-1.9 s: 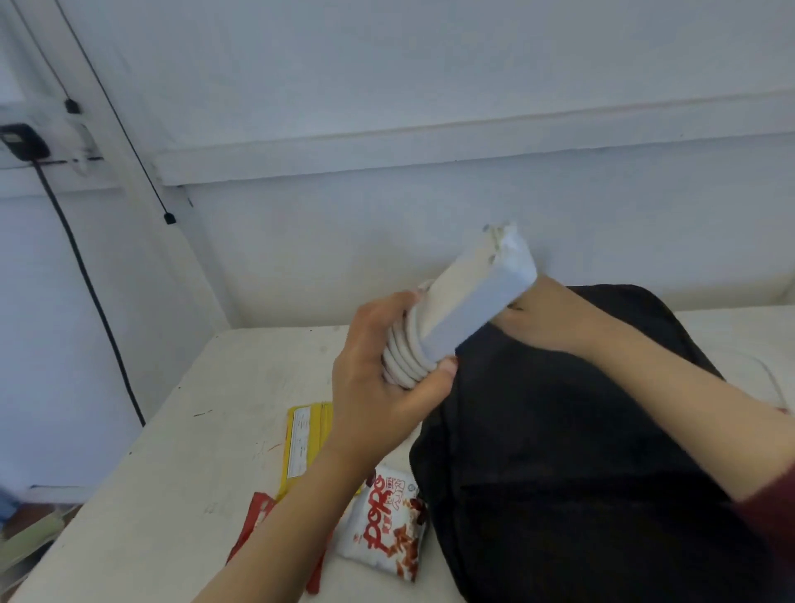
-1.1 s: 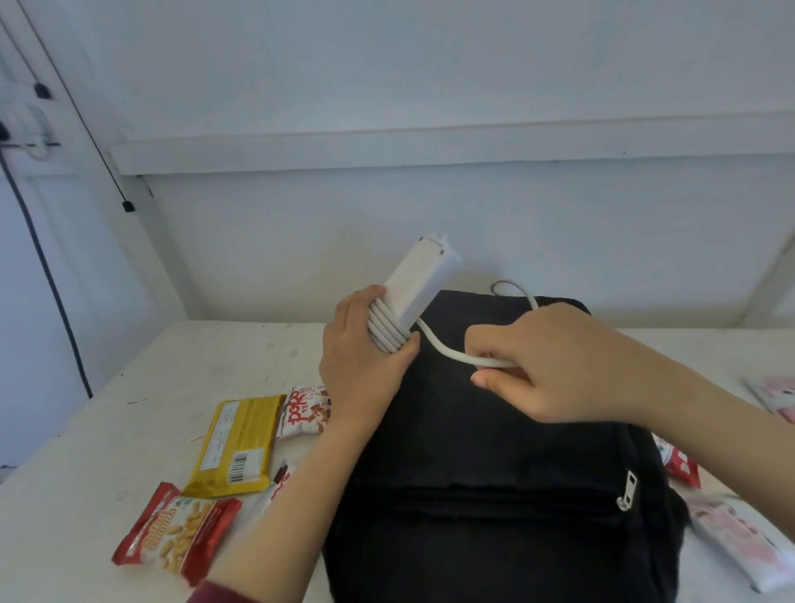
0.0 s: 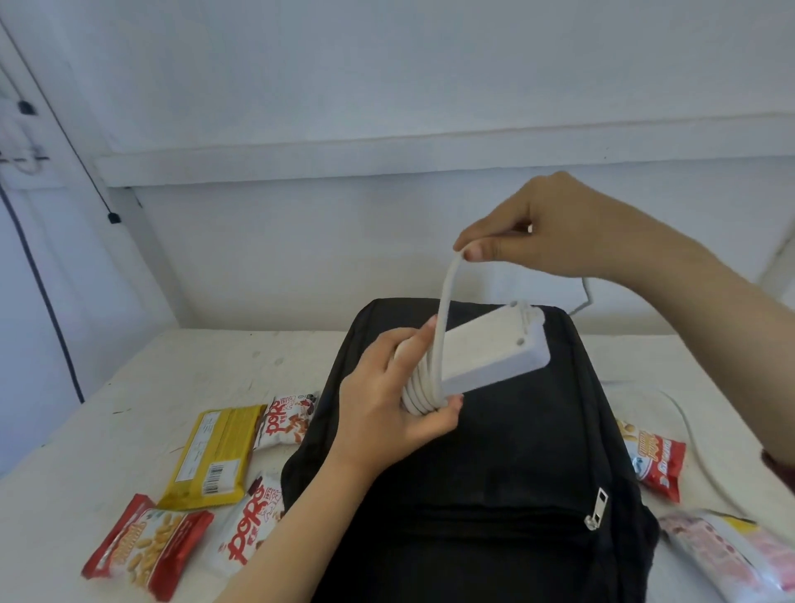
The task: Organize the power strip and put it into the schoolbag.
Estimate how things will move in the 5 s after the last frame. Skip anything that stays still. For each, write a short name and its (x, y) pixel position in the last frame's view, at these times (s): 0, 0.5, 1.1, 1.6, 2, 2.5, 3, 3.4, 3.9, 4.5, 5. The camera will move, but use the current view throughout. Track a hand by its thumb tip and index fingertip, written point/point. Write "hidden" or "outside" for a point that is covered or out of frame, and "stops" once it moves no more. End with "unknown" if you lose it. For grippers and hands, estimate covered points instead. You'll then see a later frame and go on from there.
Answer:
white power strip with cord: (441, 367) (427, 336) (448, 337) (456, 356) (460, 356) (430, 341) (443, 349) (451, 354) (448, 355) (474, 364) (436, 321)
left hand: (460, 388)/(428, 313) (453, 358)/(415, 306) (473, 355)/(444, 312) (476, 373)/(447, 305) (485, 378)/(461, 313) (459, 353)/(423, 309) (469, 374)/(449, 304) (463, 374)/(455, 323) (467, 375)/(451, 329) (504, 386)/(484, 311) (472, 335)/(426, 286)
right hand: (460, 247)/(441, 243) (468, 332)/(492, 379) (449, 402)/(463, 398) (470, 302)/(504, 302) (481, 314)/(492, 330) (509, 358)/(546, 374) (506, 381)/(547, 390) (456, 413)/(483, 420) (453, 414)/(485, 426) (493, 295)/(477, 302) (511, 365)/(532, 388)

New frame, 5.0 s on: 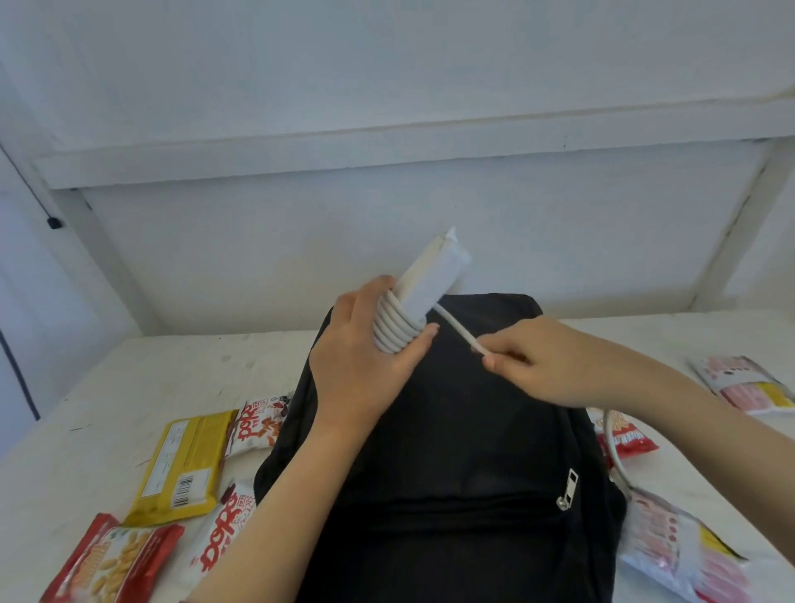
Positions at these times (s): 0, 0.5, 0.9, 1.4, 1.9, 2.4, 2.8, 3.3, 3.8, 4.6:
white power strip with cord: (402, 313) (438, 324) (437, 326) (433, 348) (421, 340) (425, 316) (448, 333) (454, 347) (444, 351) (444, 328)
left hand: (438, 325)/(391, 278) (463, 339)/(427, 300) (451, 345)/(429, 292) (452, 366)/(426, 290) (445, 356)/(421, 307) (450, 323)/(417, 282) (465, 349)/(440, 305) (475, 363)/(448, 306) (467, 364)/(452, 311) (474, 340)/(443, 294)
right hand: (479, 353)/(499, 374) (462, 386)/(497, 403) (442, 390)/(467, 400) (460, 270)/(457, 270) (472, 319)/(482, 342) (512, 375)/(530, 393) (486, 400)/(508, 408) (487, 298)/(478, 315) (464, 302)/(456, 312) (542, 373)/(530, 383)

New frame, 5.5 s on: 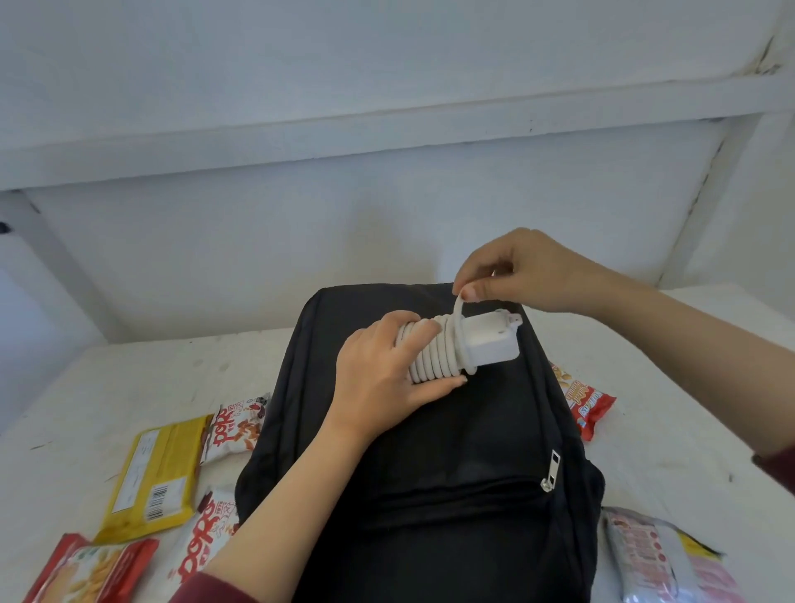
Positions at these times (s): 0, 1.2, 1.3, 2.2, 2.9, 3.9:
white power strip with cord: (435, 347) (437, 307) (441, 313) (447, 419) outside (349, 535)
black backpack: (420, 460) (420, 460) (420, 460) (420, 460) (420, 460) (379, 444)
left hand: (463, 370)/(432, 320) (428, 276)/(416, 256) (422, 279)/(428, 265) (420, 341)/(466, 330) (333, 499)/(364, 484) (300, 416)/(312, 374)
right hand: (457, 290)/(450, 292) (450, 317)/(470, 248) (433, 343)/(467, 249) (384, 432)/(506, 343) outside (305, 550)/(379, 449)

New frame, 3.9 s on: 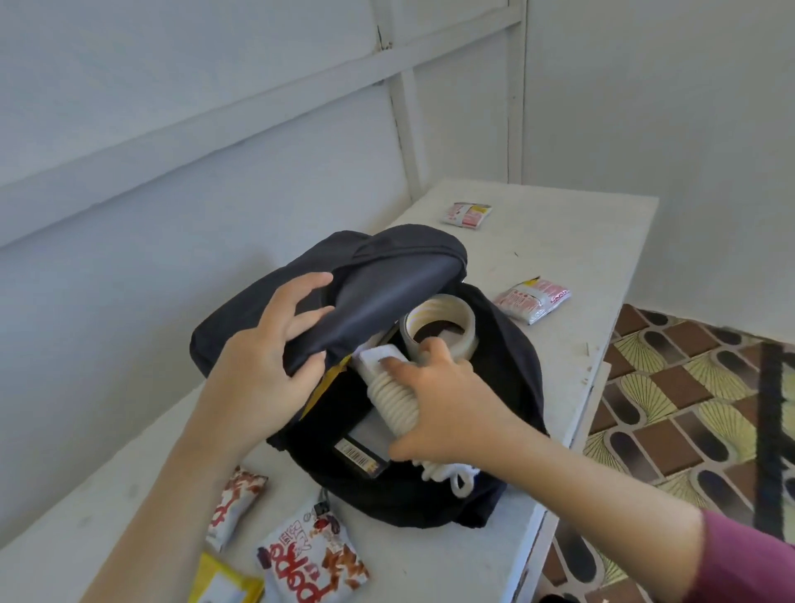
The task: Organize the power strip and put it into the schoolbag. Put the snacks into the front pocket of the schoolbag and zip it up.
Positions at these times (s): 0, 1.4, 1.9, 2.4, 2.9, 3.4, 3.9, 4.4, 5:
black backpack: (366, 367) (374, 371) (374, 372) (407, 351) (407, 351) (407, 351) (407, 351) (407, 351) (418, 351)
small red peanut packet: (447, 261) (447, 261) (447, 261) (447, 261) (444, 271) (439, 238) (317, 297) (294, 343) (283, 344)
white and pink snack packet: (532, 300) (532, 300) (532, 300) (532, 300) (537, 292) (536, 265) (465, 250) (436, 272) (430, 328)
left hand: (323, 352)/(336, 277) (453, 428)/(476, 390) (473, 440)/(478, 418) (469, 243)/(480, 237) (446, 275)/(451, 255) (462, 238)/(458, 217) (373, 273)/(354, 252) (426, 338)/(395, 317) (363, 294)/(361, 304)
right hand: (390, 445)/(378, 350) (547, 334)/(527, 326) (498, 377)/(517, 338) (535, 290)/(524, 275) (540, 304)/(509, 274) (540, 283)/(510, 250) (474, 275)/(448, 240) (445, 293)/(420, 265) (446, 341)/(426, 325)

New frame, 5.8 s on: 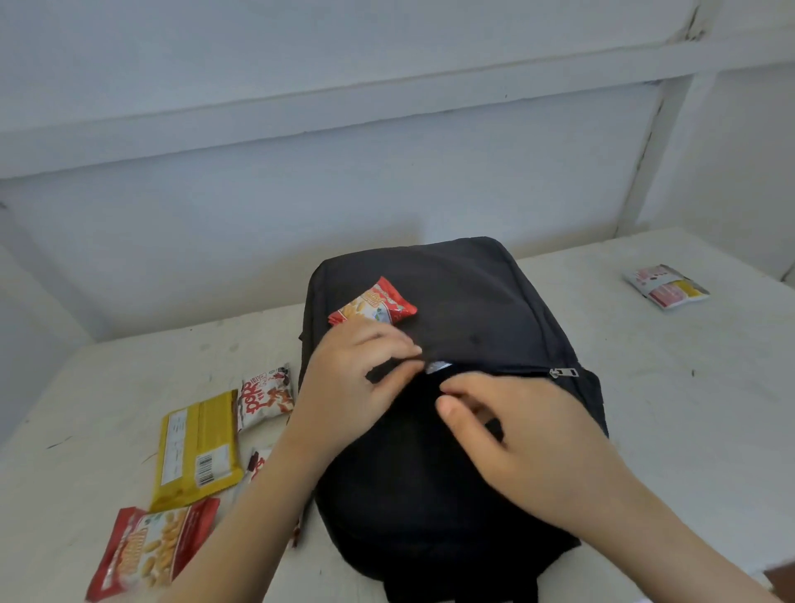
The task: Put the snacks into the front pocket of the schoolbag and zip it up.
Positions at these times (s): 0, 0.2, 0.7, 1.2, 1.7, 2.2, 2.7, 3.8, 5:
small red peanut packet: (374, 310) (374, 310) (379, 311) (414, 401) (400, 351) hidden hidden hidden (409, 371)
white and pink snack packet: (667, 286) (667, 286) (667, 286) (667, 286) (667, 286) (667, 286) (667, 286) (633, 306) (458, 394)
left hand: (420, 357)/(417, 352) (392, 410)/(397, 399) (377, 423)/(378, 400) (370, 333)/(374, 328) (367, 316)/(372, 311) (428, 353)/(441, 338) (534, 351)/(546, 336) (462, 404)/(483, 358) (404, 318)/(413, 315)
right hand: (443, 400)/(433, 397) (421, 340)/(413, 320) (371, 321)/(360, 283) (419, 427)/(410, 377) (386, 410)/(373, 357) (460, 403)/(435, 388) (584, 339)/(564, 339) (649, 307)/(649, 295) (444, 442)/(427, 393)

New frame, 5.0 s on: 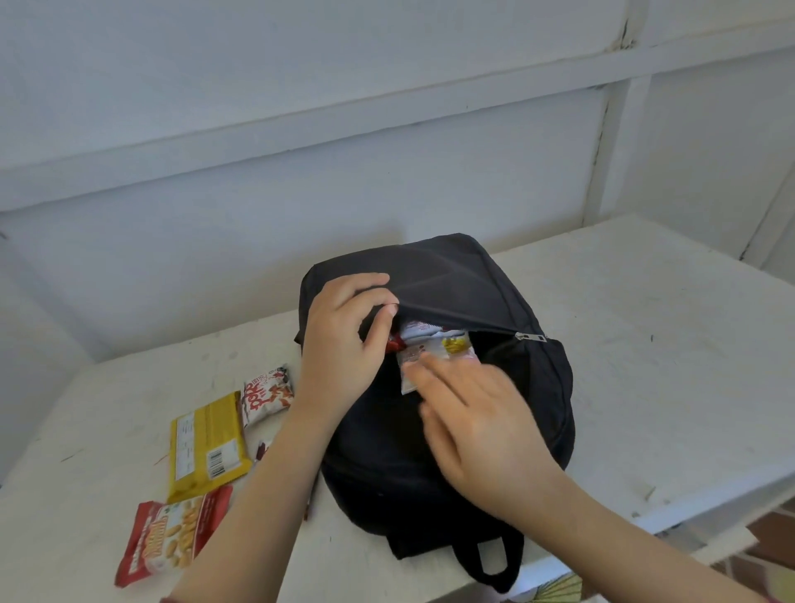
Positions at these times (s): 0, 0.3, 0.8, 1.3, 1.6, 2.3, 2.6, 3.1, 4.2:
white and pink snack packet: (437, 359) (454, 349) (450, 352) hidden hidden hidden hidden hidden hidden
red peanut packet: (171, 535) (171, 535) (171, 535) (171, 535) (189, 530) (228, 392) (335, 315) (393, 297) (381, 294)
white Popo snack packet: (266, 454) (266, 454) (266, 454) (266, 454) (258, 484) (311, 368) (424, 299) (461, 295) (410, 385)
left hand: (386, 300)/(394, 298) (386, 302)/(394, 298) (389, 333)/(397, 329) (230, 460)/(243, 445) (199, 539)/(141, 505) (247, 415)/(206, 383) (345, 332)/(319, 295) (407, 315)/(390, 280) (384, 327)/(388, 318)
right hand: (428, 402)/(412, 363) (407, 413)/(409, 361) (432, 411)/(425, 360) (278, 522)/(283, 509) (273, 556)/(280, 485) (307, 365)/(298, 359) (431, 299)/(416, 288) (464, 322)/(452, 300) (441, 398)/(430, 393)

